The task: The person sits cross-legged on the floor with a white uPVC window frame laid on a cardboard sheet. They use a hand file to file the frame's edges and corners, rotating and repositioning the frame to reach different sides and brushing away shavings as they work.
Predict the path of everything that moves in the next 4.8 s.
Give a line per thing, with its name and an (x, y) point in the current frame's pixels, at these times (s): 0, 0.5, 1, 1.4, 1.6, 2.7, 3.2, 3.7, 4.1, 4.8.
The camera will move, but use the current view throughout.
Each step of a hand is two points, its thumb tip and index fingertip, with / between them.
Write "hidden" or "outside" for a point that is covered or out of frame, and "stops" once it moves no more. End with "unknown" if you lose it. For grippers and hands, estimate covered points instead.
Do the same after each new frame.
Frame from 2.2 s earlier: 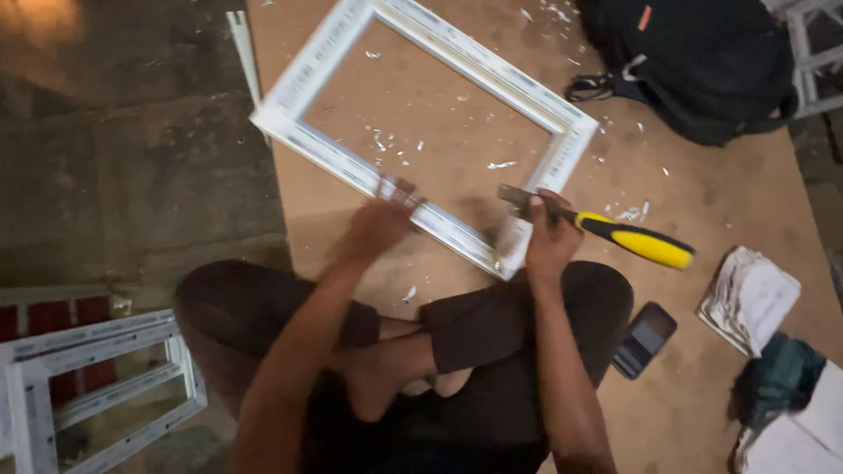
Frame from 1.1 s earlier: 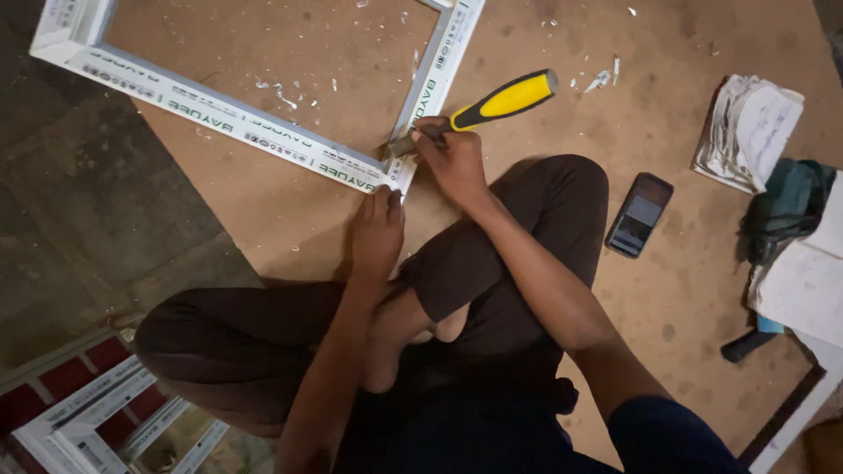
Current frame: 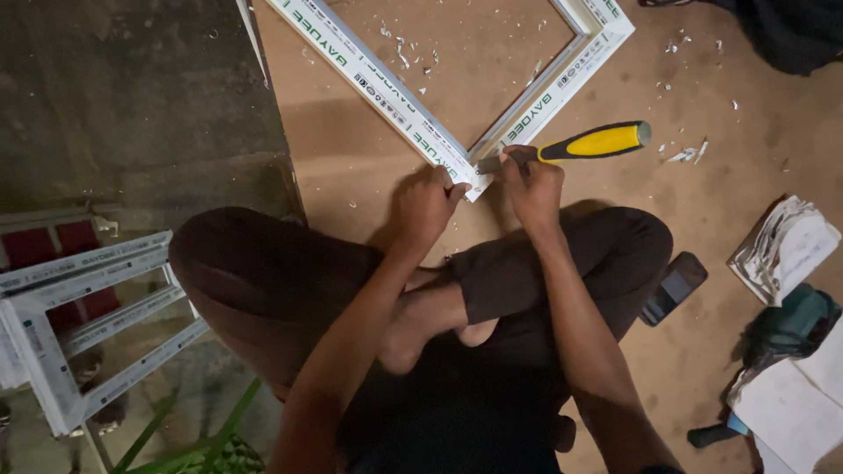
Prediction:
white uPVC window frame: (441, 50) (439, 47) (431, 19) (433, 30) (432, 29) (426, 23) (423, 25) (431, 29) (434, 30) (442, 41)
yellow and black handled file: (564, 149) (549, 138) (615, 178) (618, 176) (618, 176) (618, 172) (616, 172) (610, 175) (584, 158) (573, 143)
left hand: (467, 187)/(445, 187) (465, 187)/(443, 187) (463, 191)/(461, 186) (457, 183)/(456, 176) (457, 191)/(455, 181) (458, 188)/(457, 176) (456, 171)/(454, 166) (434, 145)/(432, 110) (455, 175)/(456, 129) (461, 176)/(464, 132)
right hand: (505, 157)/(505, 156) (499, 158)/(500, 158) (548, 184)/(546, 181) (551, 174)/(550, 171) (551, 174)/(549, 172) (551, 171)/(547, 169) (550, 171)/(547, 168) (545, 174)/(544, 170) (522, 167)/(520, 161) (512, 146)/(510, 144)

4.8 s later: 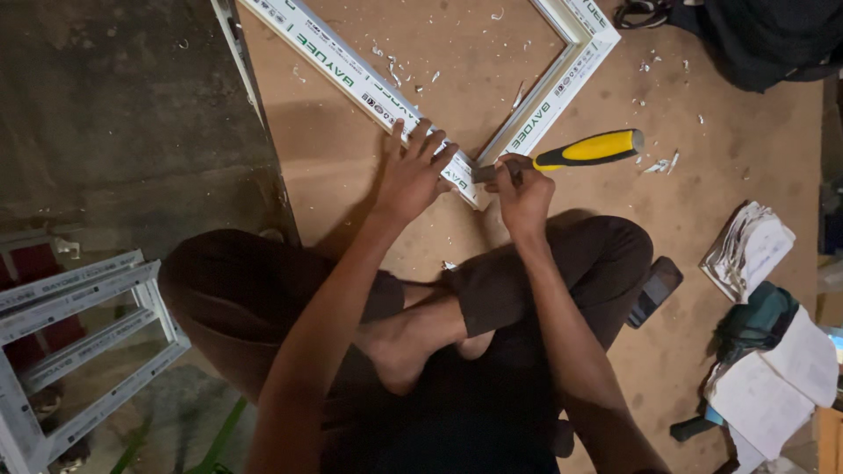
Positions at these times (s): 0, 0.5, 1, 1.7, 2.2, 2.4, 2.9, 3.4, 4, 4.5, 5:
white uPVC window frame: (429, 59) (411, 41) (413, 43) (427, 34) (423, 31) (431, 30) (426, 31) (418, 27) outside outside (396, 24)
yellow and black handled file: (558, 158) (561, 212) (594, 209) (588, 206) (588, 204) (588, 202) (589, 198) (592, 209) (593, 210) (570, 196) (580, 204)
left hand: (450, 190)/(452, 147) (458, 196)/(462, 162) (458, 197)/(462, 170) (455, 199)/(460, 172) (457, 169)/(468, 165) (464, 161)/(468, 155) (445, 134)/(457, 128) (491, 177)/(476, 140) (305, 164)/(302, 101) (419, 225)/(412, 218) (412, 193)/(415, 166)
right hand: (500, 161)/(498, 159) (510, 203)/(512, 197) (540, 196)/(538, 192) (535, 192)/(533, 188) (538, 190)/(536, 189) (537, 189)/(537, 185) (537, 186)/(538, 180) (538, 190)/(539, 184) (540, 189)/(540, 182) (522, 183)/(522, 178) (523, 190)/(521, 184)

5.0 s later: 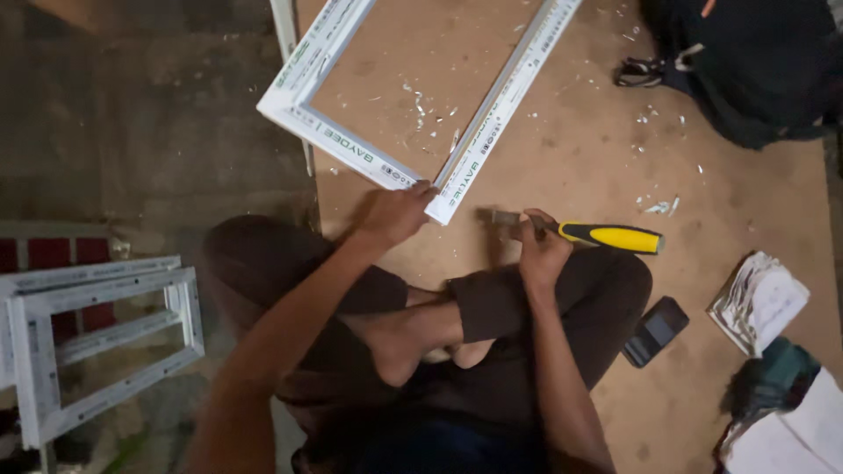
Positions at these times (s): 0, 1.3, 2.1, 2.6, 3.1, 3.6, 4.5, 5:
white uPVC window frame: (424, 72) (402, 105) (400, 98) (402, 99) (395, 111) (396, 116) (391, 126) (392, 127)
yellow and black handled file: (577, 232) (469, 177) (539, 221) (542, 219) (513, 203) (489, 181) (519, 251) (490, 266)
left hand: (426, 216)/(431, 192) (409, 216)/(411, 197) (420, 208)/(416, 197) (420, 212)/(419, 204) (383, 173)/(379, 173) (397, 186)/(397, 189) (415, 224)/(412, 212) (415, 227)/(418, 207)
right hand: (525, 216)/(524, 211) (438, 189)/(440, 183) (488, 223)/(488, 219) (489, 222)/(488, 219) (458, 205)/(459, 205) (437, 185)/(436, 186) (459, 240)/(463, 234) (466, 237)/(462, 220)

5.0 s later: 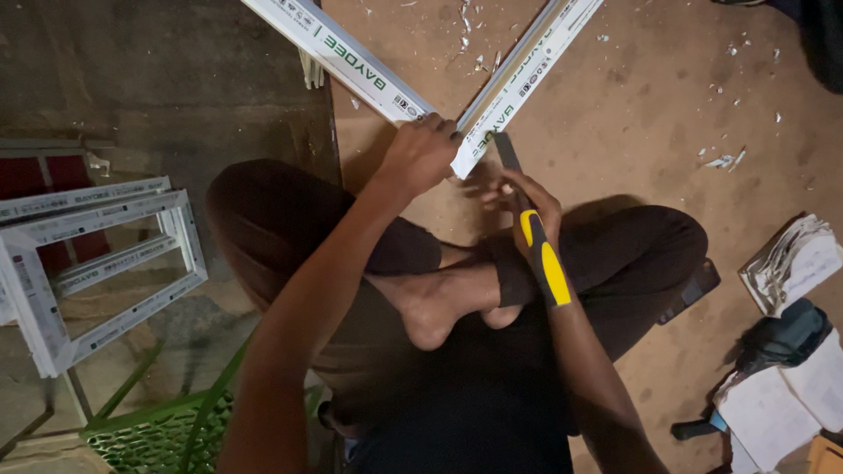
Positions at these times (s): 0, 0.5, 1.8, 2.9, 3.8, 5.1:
white uPVC window frame: (429, 39) (436, 35) (437, 39) (456, 50) (466, 8) (469, 9)
yellow and black handled file: (532, 221) (557, 180) (535, 196) (517, 207) (498, 164) (498, 163)
left hand: (444, 167)/(449, 144) (458, 149)/(462, 119) (448, 137)/(458, 104) (447, 111)/(452, 68) (447, 73)/(446, 13) (451, 79)/(451, 9)
right hand: (508, 187)/(504, 165) (564, 204)/(510, 186) (532, 217)/(544, 186) (518, 225)/(520, 194) (504, 185)/(508, 153) (502, 182)/(506, 158)

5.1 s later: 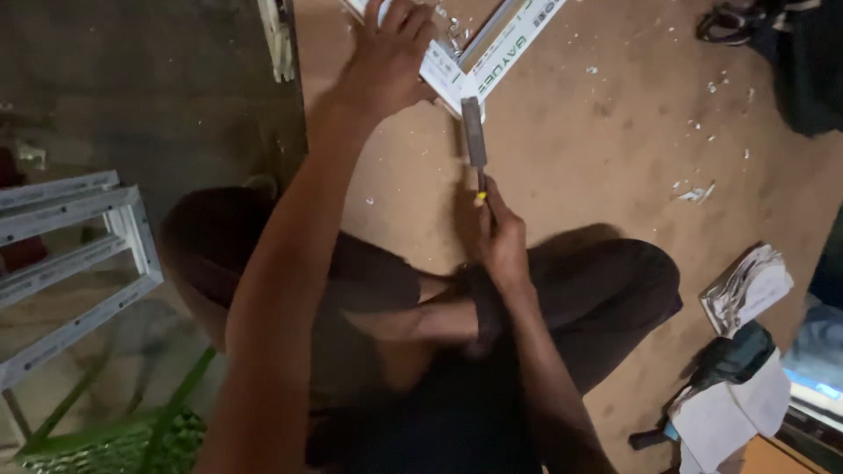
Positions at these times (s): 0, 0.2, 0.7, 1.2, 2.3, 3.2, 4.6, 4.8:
white uPVC window frame: (458, 26) (461, 11) (457, 16) (459, 11) (461, 28) (464, 26) (463, 53) (459, 45)
yellow and black handled file: (481, 188) (482, 188) (480, 183) (483, 196) (488, 193) (493, 196) (494, 180) (497, 204)
left hand: (436, 96)/(439, 25) (437, 92)/(438, 21) (436, 89)/(436, 27) (434, 96)/(437, 28) (435, 90)/(433, 35) (438, 97)/(437, 37) (459, 83)/(448, 56) (456, 84)/(447, 57)

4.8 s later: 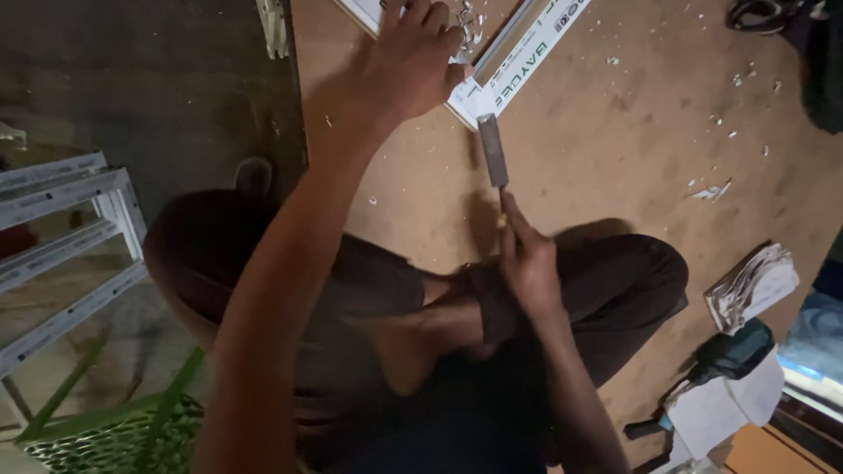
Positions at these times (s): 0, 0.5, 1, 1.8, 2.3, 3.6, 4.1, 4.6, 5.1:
yellow and black handled file: (503, 205) (506, 212) (502, 210) (503, 203) (523, 211) (500, 217) (489, 177) (496, 209) (497, 201)
left hand: (462, 72)/(453, 41) (483, 93)/(473, 85) (478, 75)/(471, 70) (478, 86)/(470, 81) (475, 110)/(472, 87) (446, 55)/(445, 41) unknown
right hand: (503, 215)/(507, 181) (507, 233)/(513, 200) (504, 230)/(509, 195) (504, 220)/(508, 184) (521, 226)/(527, 196) (501, 236)/(503, 201) (494, 213)/(499, 178) (499, 222)/(500, 188) (500, 224)/(503, 191)

